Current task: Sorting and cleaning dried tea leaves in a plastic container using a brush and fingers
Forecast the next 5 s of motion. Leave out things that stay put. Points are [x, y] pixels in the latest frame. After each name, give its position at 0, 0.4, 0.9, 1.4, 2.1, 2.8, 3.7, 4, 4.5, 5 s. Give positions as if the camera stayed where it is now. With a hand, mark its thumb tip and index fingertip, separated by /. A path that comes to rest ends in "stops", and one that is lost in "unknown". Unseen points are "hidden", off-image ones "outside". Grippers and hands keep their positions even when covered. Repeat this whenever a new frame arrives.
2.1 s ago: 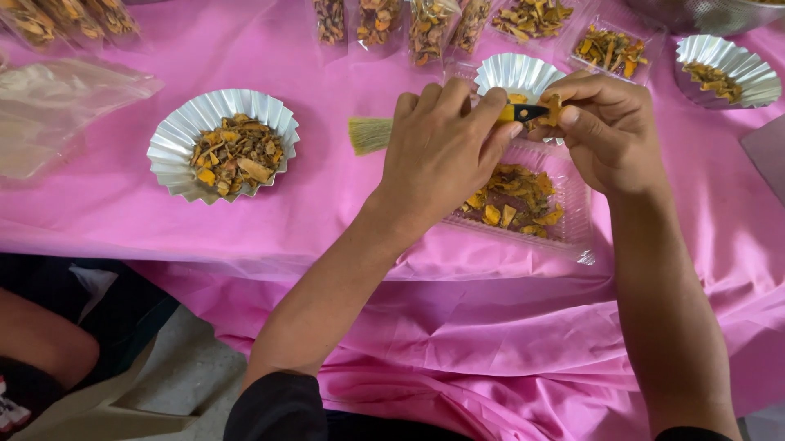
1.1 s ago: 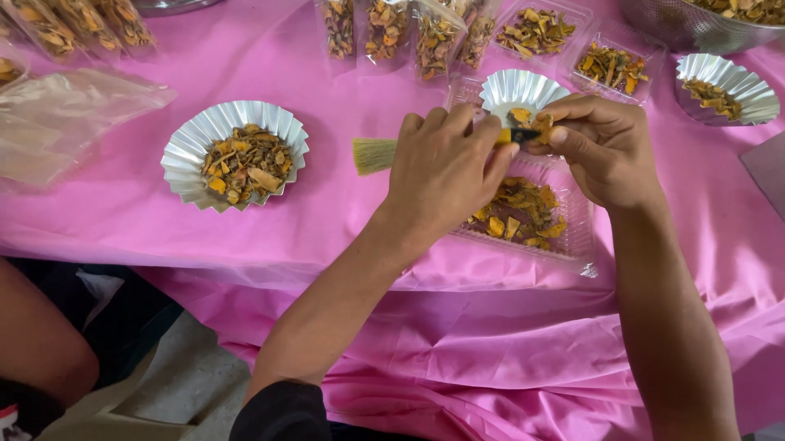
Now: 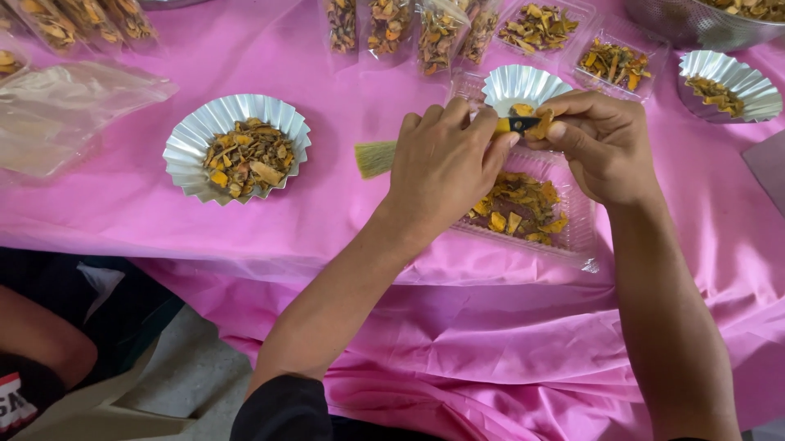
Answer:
yellow-handled paintbrush: [448, 141] [447, 144] [447, 148] [456, 143] [448, 150] [494, 147] [494, 174] [494, 175] [485, 174] [487, 185]
left hand: [509, 134]/[486, 123] [510, 137]/[485, 133] [507, 144]/[486, 138] [519, 139]/[497, 128] [510, 145]/[493, 145] [501, 165]/[500, 141] [487, 181]/[490, 178] [499, 187]/[495, 180] [482, 181]/[482, 178] [484, 196]/[478, 191]
right hand: [549, 131]/[544, 110] [548, 128]/[545, 108] [551, 128]/[546, 109] [558, 129]/[548, 111] [553, 129]/[545, 113] [569, 125]/[553, 112] [560, 127]/[555, 124] [555, 120]/[553, 122] [560, 116]/[559, 117] [597, 63]/[597, 93]

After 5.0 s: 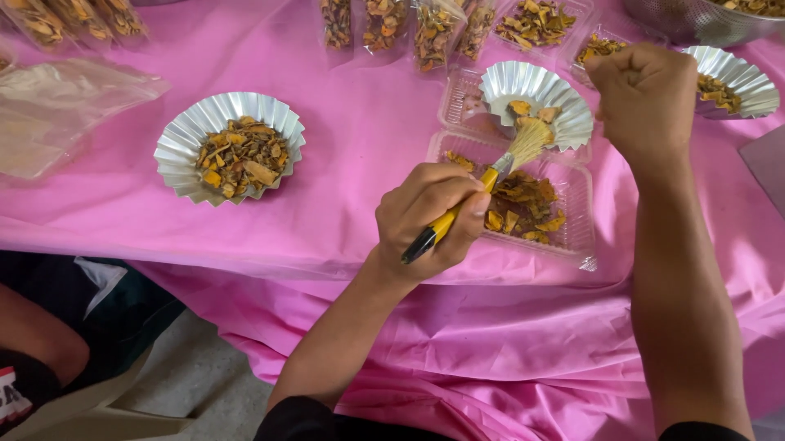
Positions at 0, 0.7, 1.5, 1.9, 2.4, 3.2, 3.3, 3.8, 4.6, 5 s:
yellow-handled paintbrush: [483, 186] [437, 206] [457, 189] [452, 195] [449, 190] [465, 197] [456, 205] [466, 200] [454, 194] [453, 188]
left hand: [480, 198]/[474, 192] [429, 209]/[428, 211] [461, 201]/[459, 193] [450, 205]/[446, 198] [442, 200]/[440, 196] [466, 212]/[463, 204] [456, 214]/[453, 211] [467, 209]/[462, 207] [458, 203]/[452, 200] [448, 188]/[448, 195]
right hand: [595, 61]/[595, 91] [491, 195]/[496, 187] [514, 151]/[507, 136] [514, 159]/[507, 143] [519, 162]/[507, 133] [522, 162]/[509, 143] [528, 162]/[510, 144] [531, 159]/[516, 138] [521, 155]/[508, 113] [508, 156]/[499, 118]

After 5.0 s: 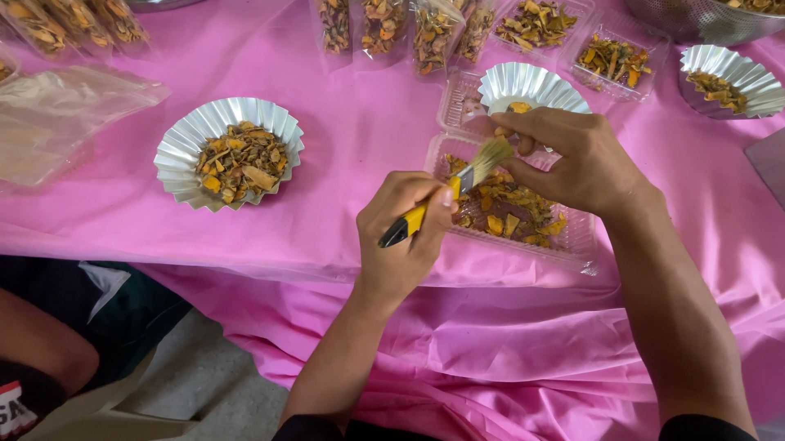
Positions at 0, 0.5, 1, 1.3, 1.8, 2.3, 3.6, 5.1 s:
yellow-handled paintbrush: [449, 191] [438, 197] [421, 194] [424, 193] [431, 199] [434, 199] [439, 189] [438, 205]
small dried yellow-brown slice: [509, 142] [552, 109] hidden hidden hidden hidden hidden hidden
ragged dried orange slice: hidden hidden hidden hidden [499, 150] [505, 147] hidden [512, 129]
left hand: [445, 191]/[445, 198] [436, 196]/[434, 202] [415, 197]/[415, 199] [415, 192]/[417, 197] [429, 198]/[425, 203] [428, 200]/[426, 207] [445, 199]/[441, 194] [429, 214]/[438, 208]
right hand: [506, 158]/[496, 120] [554, 113]/[576, 51] [489, 158]/[488, 158] [481, 172]/[498, 173] [505, 151]/[498, 150] [510, 168]/[494, 139] [497, 151]/[490, 121] [520, 152]/[516, 104]

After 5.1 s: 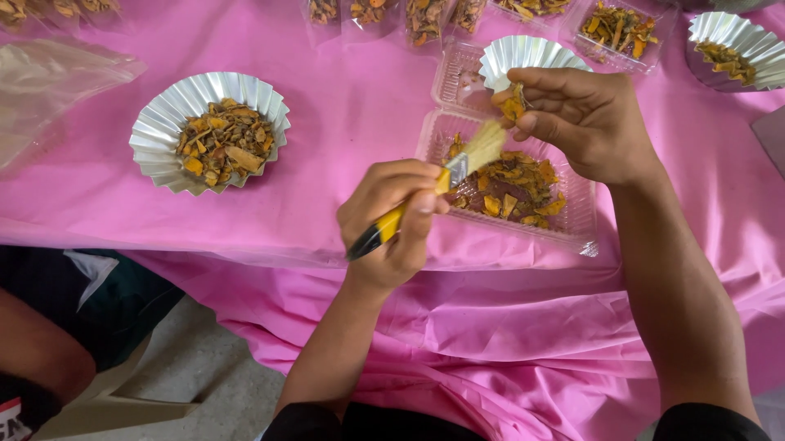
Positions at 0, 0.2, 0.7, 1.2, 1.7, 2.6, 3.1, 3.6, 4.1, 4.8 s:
yellow-handled paintbrush: [433, 186] [451, 177] [436, 188] [453, 179] [438, 183] [443, 179] [424, 178] [421, 178] [422, 181] [433, 184]
ragged dried orange slice: [512, 104] [512, 112] [512, 118] [504, 111] [508, 117] [536, 85] hidden hidden hidden hidden
left hand: [424, 196]/[433, 189] [448, 204]/[448, 181] [425, 197]/[431, 193] [452, 199]/[448, 182] [425, 197]/[429, 189] [443, 187]/[437, 183] [414, 194]/[412, 185] [420, 185]/[414, 189] [421, 186]/[414, 192] [430, 197]/[427, 195]
right hand: [520, 128]/[515, 77] [517, 133]/[501, 89] [524, 132]/[502, 90] [518, 145]/[510, 95] [518, 144]/[507, 102] [547, 87]/[543, 54] [510, 127]/[500, 119] [476, 164]/[496, 173] [514, 128]/[495, 111] [505, 132]/[498, 110]

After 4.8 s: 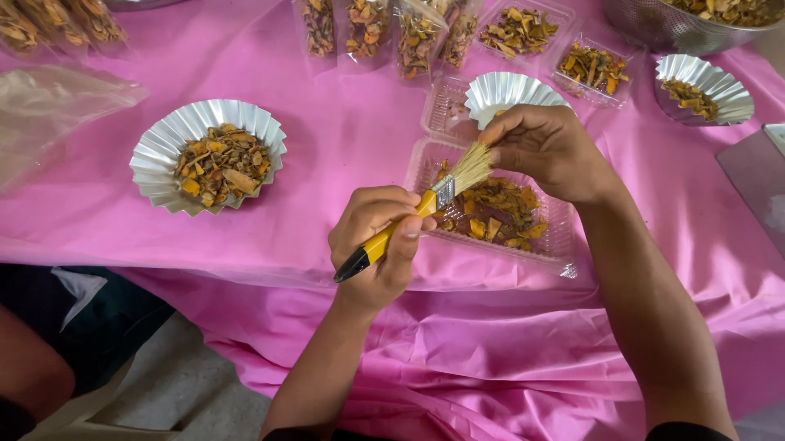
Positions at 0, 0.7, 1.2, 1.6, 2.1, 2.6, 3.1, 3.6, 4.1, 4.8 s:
yellow-handled paintbrush: [420, 208] [417, 204] [433, 203] [428, 204] [433, 198] [433, 202] [448, 210] [432, 213] [436, 202] [437, 202]
left hand: [417, 220]/[415, 218] [417, 217]/[415, 212] [437, 217]/[432, 215] [430, 220]/[423, 215] [441, 215]/[436, 208] [443, 225]/[438, 212] [454, 238]/[450, 225] [433, 224]/[425, 223] [439, 220]/[432, 208] [441, 211]/[432, 214]
right hand: [489, 159]/[482, 139] [483, 154]/[479, 140] [485, 156]/[478, 131] [490, 150]/[484, 126] [501, 143]/[492, 126] [499, 149]/[485, 132] [502, 148]/[485, 132] [498, 151]/[488, 128] [487, 152]/[483, 130] [480, 155]/[478, 127]

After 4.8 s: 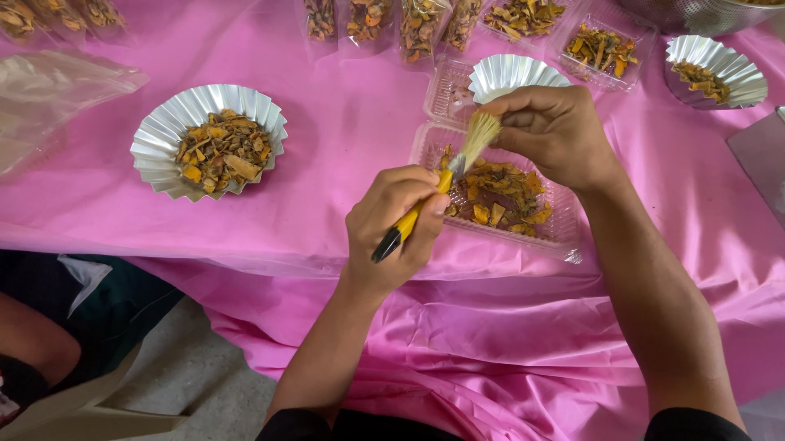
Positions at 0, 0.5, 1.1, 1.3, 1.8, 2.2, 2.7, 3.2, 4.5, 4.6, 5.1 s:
yellow-handled paintbrush: [440, 185] [430, 186] [420, 188] [422, 189] [435, 189] [435, 188] [423, 207] [416, 189] [419, 189] [421, 190] [422, 199]
thin dried yellow-brown slice: [493, 127] [529, 92] hidden hidden hidden hidden hidden hidden hidden hidden hidden
long dried orange slice: hidden hidden hidden hidden [495, 127] [493, 130] [484, 147] [488, 145] [478, 144] [481, 142] [492, 131]
left hand: [444, 194]/[435, 197] [429, 198]/[423, 192] [421, 198]/[415, 196] [422, 199]/[415, 198] [440, 202]/[430, 203] [436, 198]/[427, 202] [423, 200]/[418, 209] [410, 203]/[407, 192] [418, 195]/[415, 197] [421, 196]/[417, 200] [416, 206]/[413, 209]
right hand: [484, 138]/[482, 110] [530, 90]/[529, 83] [472, 167]/[470, 165] [451, 191]/[442, 188] [492, 130]/[487, 120] [495, 127]/[491, 120] [496, 134]/[493, 129] [506, 132]/[496, 120] [486, 149]/[475, 128] [491, 145]/[480, 125] [501, 131]/[495, 112]

